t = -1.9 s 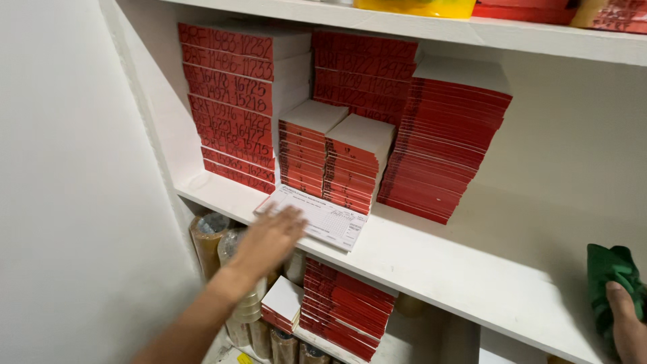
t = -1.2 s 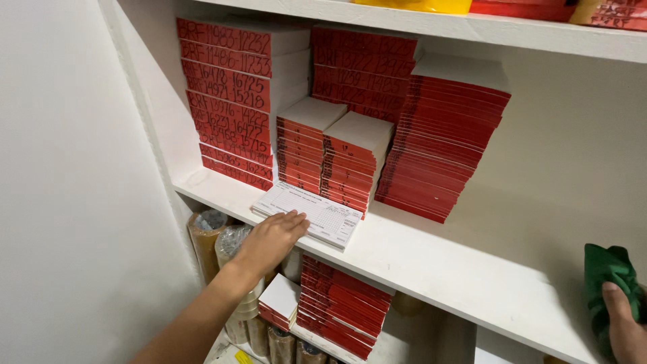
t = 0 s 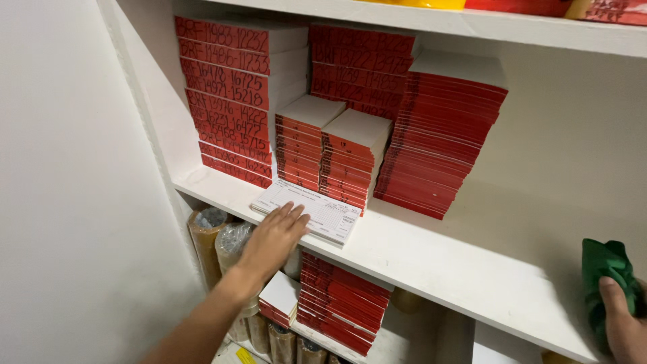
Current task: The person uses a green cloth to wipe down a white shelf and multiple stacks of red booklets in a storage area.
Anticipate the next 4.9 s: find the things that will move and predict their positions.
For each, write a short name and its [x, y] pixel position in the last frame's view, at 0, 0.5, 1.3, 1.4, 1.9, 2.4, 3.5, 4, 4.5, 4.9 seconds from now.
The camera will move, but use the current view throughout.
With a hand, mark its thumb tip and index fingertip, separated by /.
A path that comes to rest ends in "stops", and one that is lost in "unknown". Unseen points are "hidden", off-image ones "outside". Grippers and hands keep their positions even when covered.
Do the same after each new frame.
green cloth: [608, 277] [607, 278] [607, 277] [607, 276] [607, 277] [610, 279] outside outside outside outside
white booklet with red spine: [505, 345] [505, 345] [505, 345] [505, 345] [505, 345] [505, 345] [505, 345] outside outside [587, 337]
left hand: [307, 240]/[312, 225] [358, 284]/[354, 248] [315, 246]/[276, 221] [301, 235]/[261, 217] [307, 231]/[262, 216] [327, 239]/[270, 219] outside outside outside [480, 280]/[478, 284]
right hand: [604, 281]/[629, 286] [602, 278]/[622, 282] [602, 280]/[623, 283] [604, 281]/[627, 284] [604, 282]/[626, 285] [606, 282]/[627, 286] outside outside outside outside

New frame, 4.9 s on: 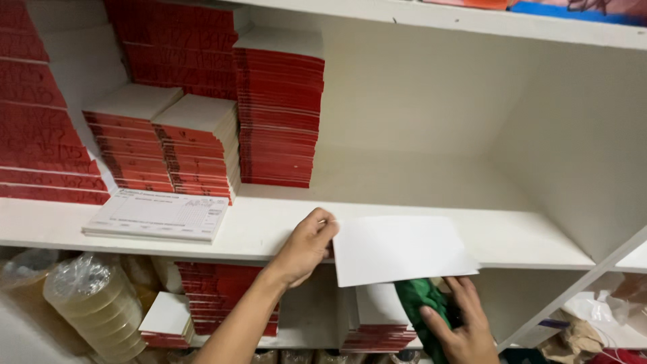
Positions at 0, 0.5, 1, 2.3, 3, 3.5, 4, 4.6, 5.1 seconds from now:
green cloth: [427, 308] [399, 272] [348, 209] [338, 215] [349, 207] [424, 206] [460, 208] [401, 195] [352, 207]
white booklet with red spine: [402, 249] [358, 231] [364, 222] [395, 214] [392, 213] [373, 214] [395, 211] [364, 221] [343, 227]
left hand: [340, 231]/[339, 235] [330, 213]/[324, 206] [331, 267]/[311, 194] [332, 271]/[327, 207] [320, 267]/[321, 205] [342, 272]/[340, 225] [336, 221]/[333, 230] [320, 225]/[325, 225] [317, 227]/[324, 224]
right hand: [427, 317]/[446, 282] [408, 285]/[408, 254] [348, 237]/[356, 223] [340, 244]/[346, 218] [349, 234]/[354, 214] [423, 223]/[434, 210] [467, 210]/[462, 220] [400, 219]/[410, 197] [355, 229]/[366, 223]

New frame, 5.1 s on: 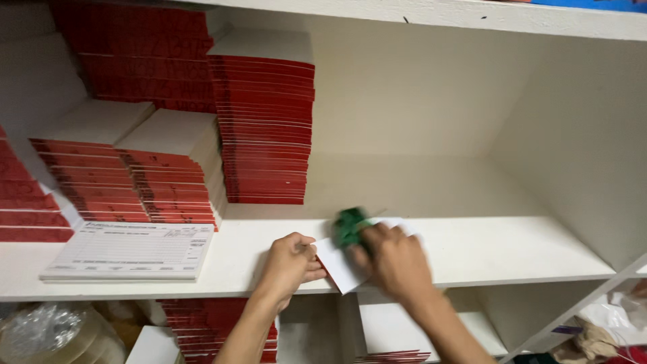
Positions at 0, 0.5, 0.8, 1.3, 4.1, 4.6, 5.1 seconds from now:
green cloth: [352, 227] [321, 238] [401, 205] [382, 208] hidden hidden [455, 208]
white booklet with red spine: [346, 263] [386, 239] [363, 252] [356, 257] [147, 249] [140, 249] [129, 249]
left hand: [314, 253]/[321, 247] [311, 261]/[325, 240] [313, 253]/[320, 254] [315, 252]/[321, 254] [148, 286]/[162, 265] [128, 283]/[144, 263] [167, 298]/[185, 278]
right hand: [356, 253]/[368, 245] [327, 270]/[334, 243] [399, 231]/[406, 217] [381, 233]/[392, 224] unknown

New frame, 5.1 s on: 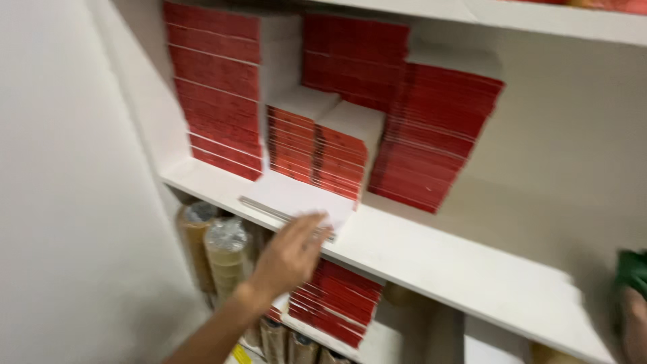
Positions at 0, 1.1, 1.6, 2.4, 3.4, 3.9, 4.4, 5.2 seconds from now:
green cloth: [632, 278] outside outside outside [545, 259] [508, 250] [493, 259] [629, 294]
white booklet with red spine: [495, 344] outside outside [515, 292] [498, 282] [482, 279] [495, 278] [533, 285]
left hand: [321, 243]/[338, 233] outside outside [455, 254]/[452, 256] [466, 322]/[451, 230] [462, 321]/[451, 231] [462, 321]/[452, 234] [455, 292]/[474, 282]
right hand: [629, 276]/[621, 277] outside outside outside [531, 282]/[553, 274] [504, 280]/[518, 271] [492, 299]/[502, 270] [640, 303]/[631, 303]

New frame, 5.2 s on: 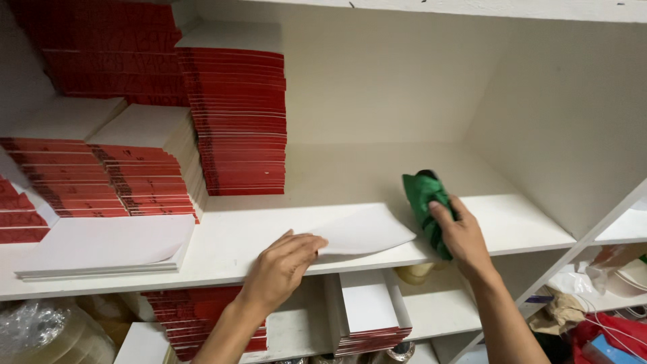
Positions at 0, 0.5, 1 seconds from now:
green cloth: [428, 205] [435, 204] [393, 200]
white booklet with red spine: [362, 233] [354, 237] [349, 240]
left hand: [315, 263]/[326, 248] [308, 228]/[311, 230] [296, 234]/[302, 224]
right hand: [434, 209]/[431, 211] [442, 205]/[443, 199] [394, 225]/[401, 201]

